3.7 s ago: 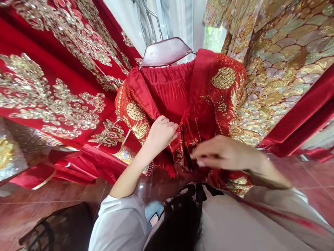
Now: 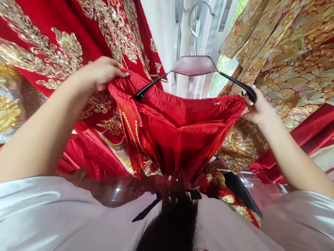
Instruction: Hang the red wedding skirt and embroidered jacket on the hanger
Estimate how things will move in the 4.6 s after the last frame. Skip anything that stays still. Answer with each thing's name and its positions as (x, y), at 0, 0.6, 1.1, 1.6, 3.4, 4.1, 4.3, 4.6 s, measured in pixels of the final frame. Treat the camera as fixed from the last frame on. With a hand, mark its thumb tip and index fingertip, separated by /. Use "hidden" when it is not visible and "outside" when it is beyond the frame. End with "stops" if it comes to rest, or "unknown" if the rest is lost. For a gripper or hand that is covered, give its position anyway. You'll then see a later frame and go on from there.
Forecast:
red pleated wedding skirt: (180, 132) (187, 134) (190, 132) (201, 125) (184, 130) (184, 127) (184, 127) (188, 119)
maroon hanger with metal hook: (194, 66) (189, 70) (190, 67) (186, 67) (192, 68) stops
right hand: (248, 85)/(251, 103) (237, 90)/(241, 105) (249, 99)/(244, 100) (252, 68)/(249, 51) (238, 80)/(235, 91) (212, 119)/(223, 124) (197, 128)/(200, 133) (192, 123)/(198, 128)

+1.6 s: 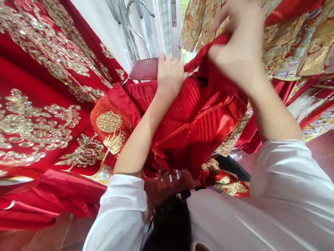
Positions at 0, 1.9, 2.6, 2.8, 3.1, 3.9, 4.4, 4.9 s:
red pleated wedding skirt: (180, 125) (166, 134) (165, 131) (165, 131) (167, 122) (162, 124) (164, 119) (165, 121)
left hand: (185, 73)/(186, 71) (115, 93)/(112, 108) (147, 141)/(141, 145) (157, 145)/(156, 148) (170, 146)/(169, 147) (176, 151)/(177, 153) (176, 165)/(177, 165) (174, 167)/(176, 169)
right hand: (208, 60)/(201, 45) (201, 72)/(202, 83) (190, 116)/(200, 117) (178, 128)/(183, 132) (173, 124)/(179, 128) (192, 132)/(195, 134) (176, 164)/(177, 165) (171, 164)/(177, 168)

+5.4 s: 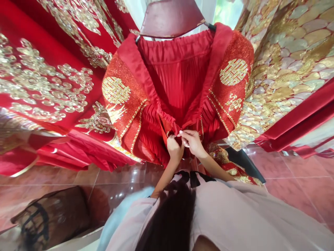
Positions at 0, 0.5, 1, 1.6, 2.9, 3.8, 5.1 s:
left hand: (181, 138)/(178, 136) (181, 134)/(182, 136) (179, 139)/(181, 140) (170, 137)/(176, 144) (185, 149)/(184, 152) (176, 128)/(175, 128) (165, 135)/(167, 134)
right hand: (180, 130)/(179, 137) (181, 119)/(180, 126) (179, 133)/(181, 138) (183, 127)/(185, 131) (177, 143)/(174, 144) (179, 138)/(177, 142) (177, 139)/(178, 144)

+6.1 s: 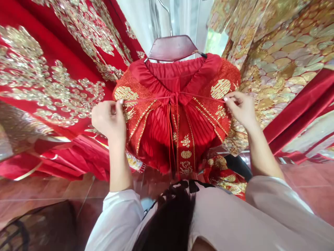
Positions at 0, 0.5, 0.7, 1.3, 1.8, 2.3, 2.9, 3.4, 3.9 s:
left hand: (122, 99)/(119, 104) (175, 110)/(174, 111) (174, 107)/(177, 108) (159, 84)/(148, 88) (150, 92)/(150, 92) (175, 83)/(174, 85) (174, 93)/(171, 97) (169, 92)/(168, 97) (165, 91)/(159, 102)
right hand: (227, 98)/(225, 100) (186, 99)/(188, 102) (193, 99)/(190, 102) (209, 77)/(213, 78) (187, 99)/(189, 99) (174, 83)/(168, 79) (175, 91)/(174, 93) (189, 91)/(188, 88) (190, 91)/(191, 90)

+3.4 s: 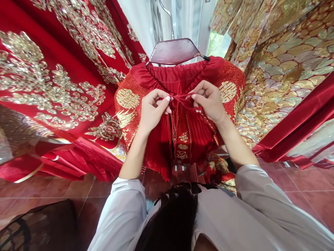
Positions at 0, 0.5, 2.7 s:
red pleated wedding skirt: (178, 115) (179, 119) (180, 106)
left hand: (170, 96)/(168, 101) (165, 96)/(159, 106) (172, 141)/(167, 136)
right hand: (190, 95)/(188, 92) (191, 96)/(192, 94) (226, 147)/(225, 145)

